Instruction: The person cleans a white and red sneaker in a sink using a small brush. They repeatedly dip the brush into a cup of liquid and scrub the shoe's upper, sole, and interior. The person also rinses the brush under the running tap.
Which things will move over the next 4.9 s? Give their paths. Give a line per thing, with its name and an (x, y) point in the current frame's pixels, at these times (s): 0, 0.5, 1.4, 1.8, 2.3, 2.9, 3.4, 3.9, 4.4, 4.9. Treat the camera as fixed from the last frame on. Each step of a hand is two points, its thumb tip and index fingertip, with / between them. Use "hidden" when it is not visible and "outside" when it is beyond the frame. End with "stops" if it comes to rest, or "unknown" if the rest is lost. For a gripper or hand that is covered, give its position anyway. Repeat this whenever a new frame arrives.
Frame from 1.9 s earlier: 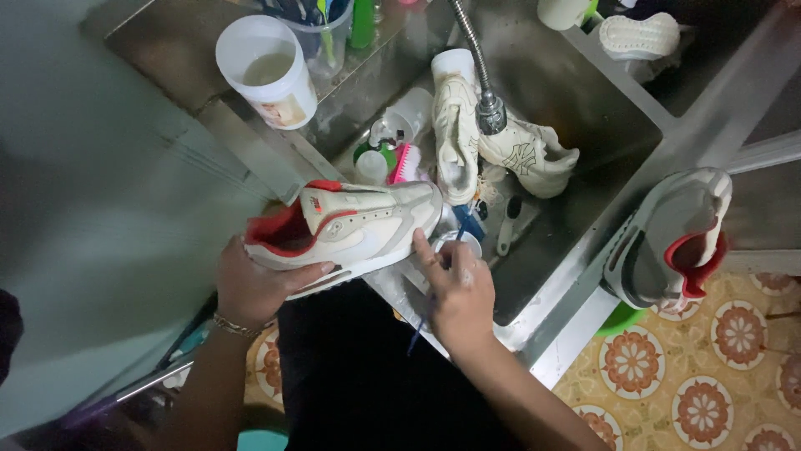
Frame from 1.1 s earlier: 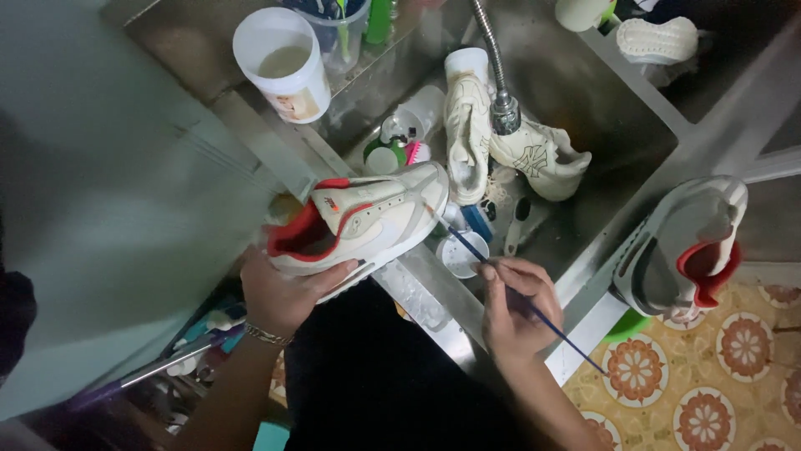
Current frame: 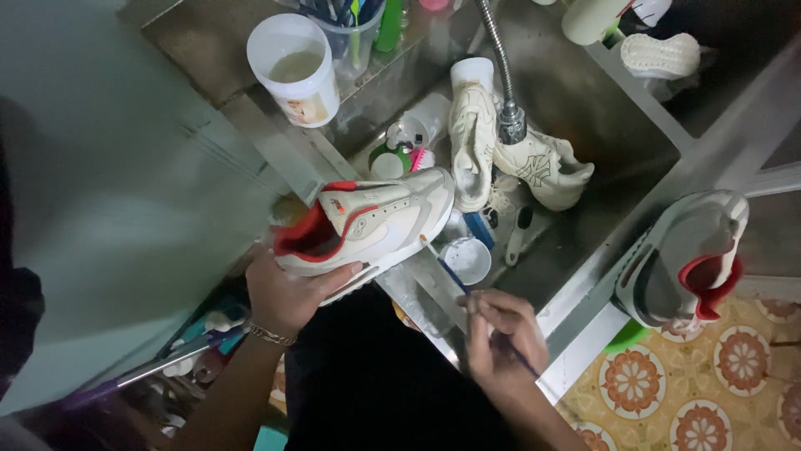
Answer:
white sneaker with red lining: (365, 229) (367, 232) (337, 244) (359, 244) (365, 250) stops
thin blue paintbrush: (488, 316) (527, 320) (362, 57) (421, 56) (528, 205) (531, 209) (525, 208) (525, 209) (537, 215) (542, 220)
left hand: (360, 271)/(304, 219) (361, 278)/(296, 227) (331, 269)/(329, 240) (337, 278)/(323, 246) (340, 292)/(307, 274) (353, 298)/(303, 276) (350, 302)/(304, 275) (354, 298)/(303, 276) (350, 306)/(304, 276) (348, 300)/(304, 277)
right hand: (474, 307)/(478, 312) (506, 300)/(517, 316) (331, 63)/(337, 60) (421, 45)/(430, 53) (523, 193)/(541, 202) (518, 197)/(536, 205) (514, 197)/(531, 206) (507, 195)/(525, 208) (518, 200)/(535, 215) (516, 205)/(533, 220)

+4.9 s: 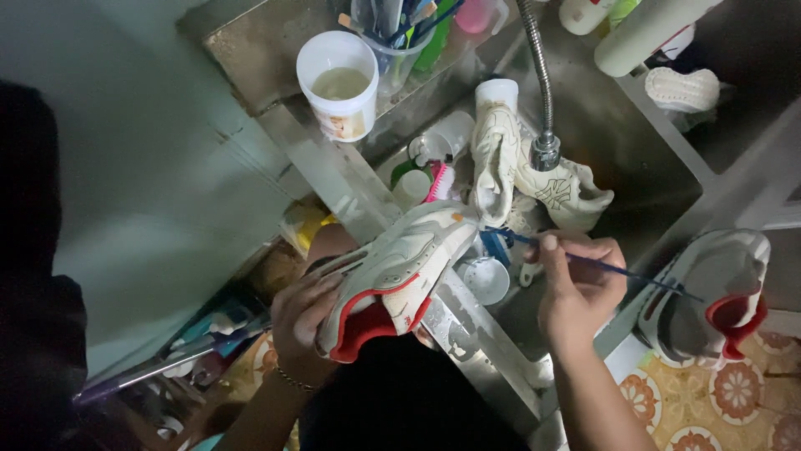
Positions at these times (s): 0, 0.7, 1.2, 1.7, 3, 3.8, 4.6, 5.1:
white sneaker with red lining: (396, 278) (394, 273) (384, 264) (388, 260) (392, 263) (390, 255) stops
thin blue paintbrush: (573, 257) (547, 209) (400, 74) (481, 105) (574, 262) (520, 297) (514, 293) (448, 119)
left hand: (373, 324)/(332, 299) (357, 307)/(340, 281) (369, 301)/(328, 262) (363, 298)/(325, 268) (377, 306)/(330, 273) (381, 298)/(331, 267) (379, 293)/(324, 256) (366, 303)/(330, 256)
right hand: (547, 240)/(564, 257) (520, 190)/(535, 205) (364, 81)/(367, 79) (472, 92)/(487, 101) (551, 251)/(569, 262) (494, 290)/(513, 296) (492, 286)/(509, 293) (431, 115)/(442, 120)

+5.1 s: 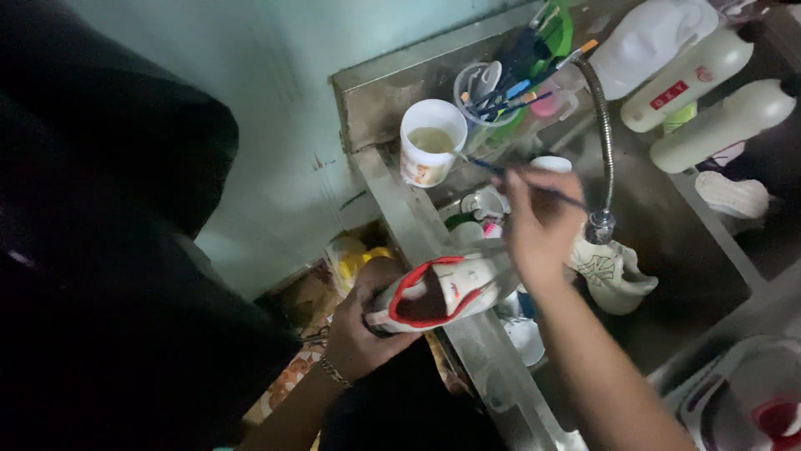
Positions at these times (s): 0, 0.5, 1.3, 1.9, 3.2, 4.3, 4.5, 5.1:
white sneaker with red lining: (444, 289) (436, 280) (443, 284) (449, 287) (451, 291) (449, 289) (463, 302) (492, 316)
thin blue paintbrush: (526, 183) (489, 141) (584, 318) (585, 345) (582, 385) (480, 141) (489, 139) (618, 317)
left hand: (420, 331)/(395, 281) (430, 302)/(392, 266) (420, 301)/(403, 292) (420, 307)/(405, 296) (425, 317)/(403, 287) (435, 350)/(406, 303) (433, 361)/(427, 324) (463, 357)/(468, 353)
right hand: (511, 177)/(520, 182) (473, 134)/(479, 138) (570, 303)/(588, 315) (558, 330)/(574, 344) (549, 362)/(561, 373) (454, 145)/(447, 145) (462, 135)/(464, 139) (624, 319)/(639, 333)

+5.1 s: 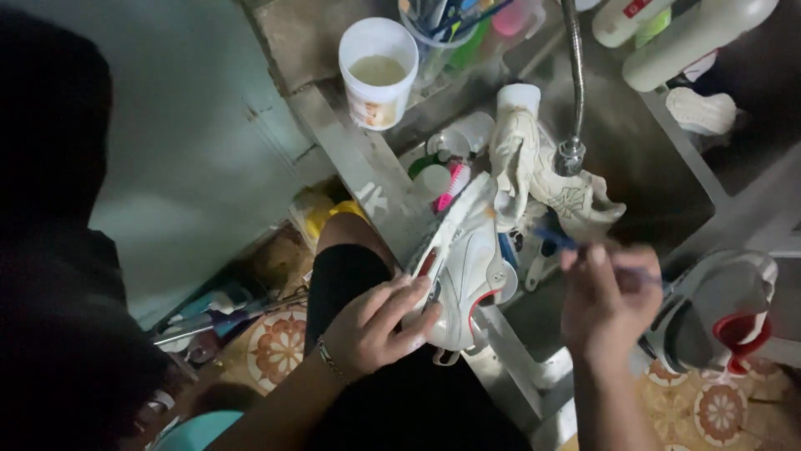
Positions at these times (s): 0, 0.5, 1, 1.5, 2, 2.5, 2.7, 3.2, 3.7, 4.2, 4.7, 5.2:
white sneaker with red lining: (459, 266) (465, 272) (463, 271) (459, 258) (450, 244) (455, 240) (456, 241) (427, 218) (390, 213) (427, 213) (461, 234) (465, 235)
thin blue paintbrush: (588, 253) (602, 308) (582, 340) (621, 362) (593, 397) (617, 394) (623, 395) (585, 181) (448, 62) (577, 137) (680, 307) (677, 319)
left hand: (432, 310)/(436, 307) (433, 318)/(438, 318) (437, 311)/(444, 317) (424, 299)/(437, 296) (434, 300)/(433, 267) (434, 298)/(439, 263) (437, 296)/(440, 261) (416, 262)/(390, 223) (390, 248)/(343, 213) (429, 256)/(397, 217) (456, 286)/(450, 245) (456, 290)/(454, 245)
right hand: (595, 254)/(609, 267) (580, 295)/(603, 309) (545, 319)/(562, 334) (593, 344)/(619, 356) (582, 385)/(606, 405) (590, 380)/(613, 399) (586, 372)/(610, 392) (557, 165)/(577, 175) (414, 68)/(413, 66) (571, 130)/(588, 135) (644, 301)/(675, 308) (649, 311)/(677, 321)

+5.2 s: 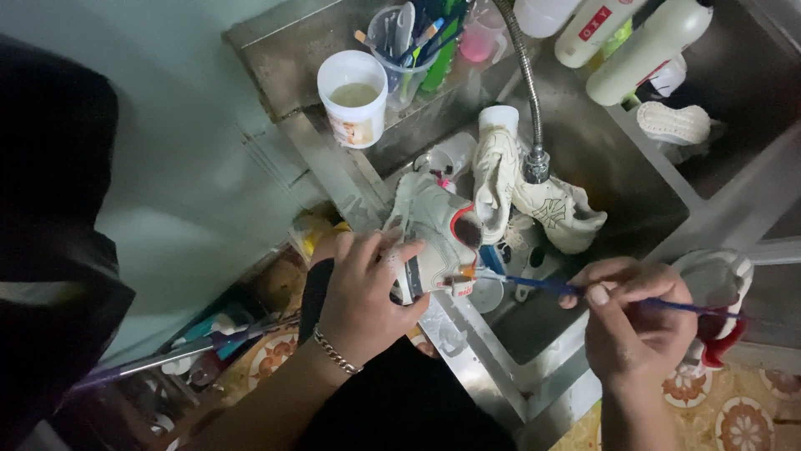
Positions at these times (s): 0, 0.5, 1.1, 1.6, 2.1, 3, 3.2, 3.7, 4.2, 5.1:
white sneaker with red lining: (432, 236) (428, 235) (431, 229) (427, 226) (375, 239) (414, 231) (432, 226) (450, 215) (457, 215) (369, 242)
thin blue paintbrush: (613, 297) (623, 315) (615, 314) (629, 309) (448, 112) (575, 184) (623, 273) (601, 312) (621, 309) (455, 137)
left hand: (427, 289)/(419, 244) (426, 283)/(414, 238) (428, 278)/(416, 231) (427, 277)/(412, 227) (377, 280)/(340, 246) (418, 274)/(393, 225) (440, 272)/(419, 213) (458, 257)/(434, 196) (460, 260)/(436, 203) (356, 288)/(316, 249)
right hand: (590, 292)/(612, 298) (608, 309)/(634, 317) (600, 307)/(619, 317) (617, 299)/(638, 312) (429, 109)/(435, 112) (568, 177)/(579, 188) (620, 265)/(629, 290) (597, 308)/(619, 333) (614, 297)/(630, 318) (439, 136)/(443, 140)

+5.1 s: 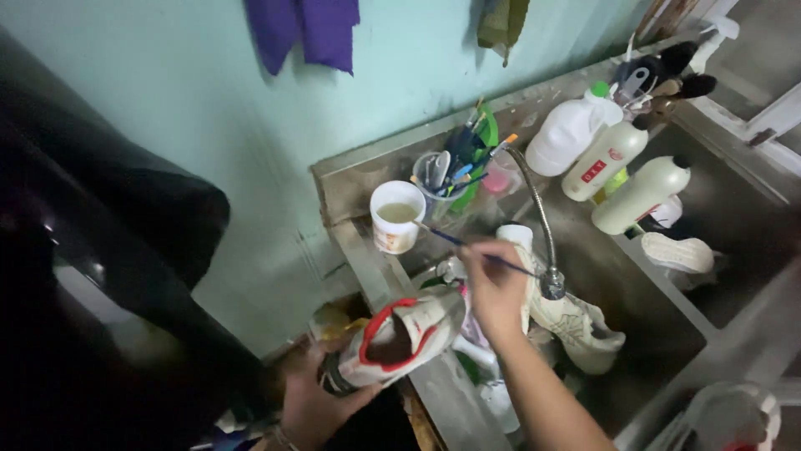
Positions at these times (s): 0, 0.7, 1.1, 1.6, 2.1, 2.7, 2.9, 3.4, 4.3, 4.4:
white sneaker with red lining: (398, 340) (400, 338) (402, 338) (401, 340) (407, 343) (400, 342) (408, 340) (411, 351) (419, 357) (418, 356)
thin blue paintbrush: (482, 253) (483, 232) (550, 330) (549, 344) (546, 324) (443, 217) (475, 229) (541, 309) (567, 361) (565, 361)
left hand: (381, 386)/(349, 342) (368, 392)/(341, 355) (360, 386)/(340, 349) (358, 387)/(340, 344) (364, 384)/(345, 341) (382, 386)/(360, 329) (383, 381)/(365, 322) (383, 386)/(365, 338) (389, 392)/(379, 344) (389, 394)/(379, 345)
right hand: (468, 252)/(472, 255) (471, 227)/(480, 231) (537, 316)/(548, 327) (535, 333)/(546, 344) (521, 310)/(533, 320) (423, 216)/(423, 215) (469, 224)/(476, 228) (539, 305)/(550, 314) (559, 352)/(570, 365) (555, 354)/(567, 365)

